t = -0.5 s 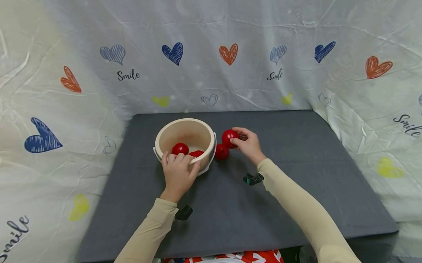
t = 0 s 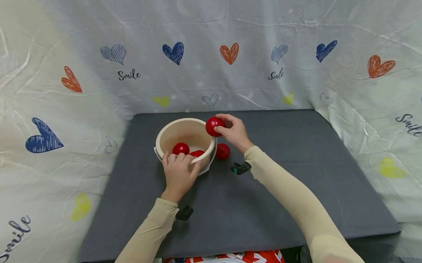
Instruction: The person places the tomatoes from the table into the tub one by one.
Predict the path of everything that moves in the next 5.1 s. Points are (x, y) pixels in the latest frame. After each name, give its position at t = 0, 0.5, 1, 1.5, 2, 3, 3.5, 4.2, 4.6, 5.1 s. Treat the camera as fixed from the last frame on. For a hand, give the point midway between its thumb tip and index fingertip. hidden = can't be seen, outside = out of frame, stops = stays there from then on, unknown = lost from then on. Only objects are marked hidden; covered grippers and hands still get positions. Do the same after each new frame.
red tomato: (214, 126) (195, 130) (188, 135) (189, 137) (196, 142) stops
right hand: (203, 122) (183, 126) (177, 130) (177, 133) (179, 133) (191, 126) (211, 120) (212, 137) (209, 145) (209, 146)

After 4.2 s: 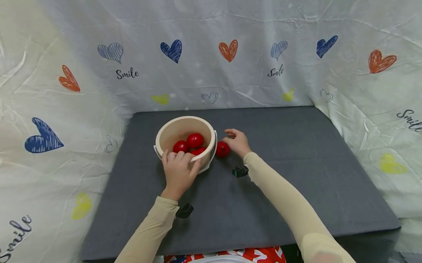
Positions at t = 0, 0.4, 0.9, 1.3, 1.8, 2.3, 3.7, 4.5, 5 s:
red tomato: (222, 150) (222, 149) (223, 150) (224, 150) (223, 151) (227, 136) (192, 129) (184, 144) (184, 144)
right hand: (212, 135) (209, 143) (209, 145) (209, 145) (211, 145) (216, 131) (181, 125) (183, 129) (184, 130)

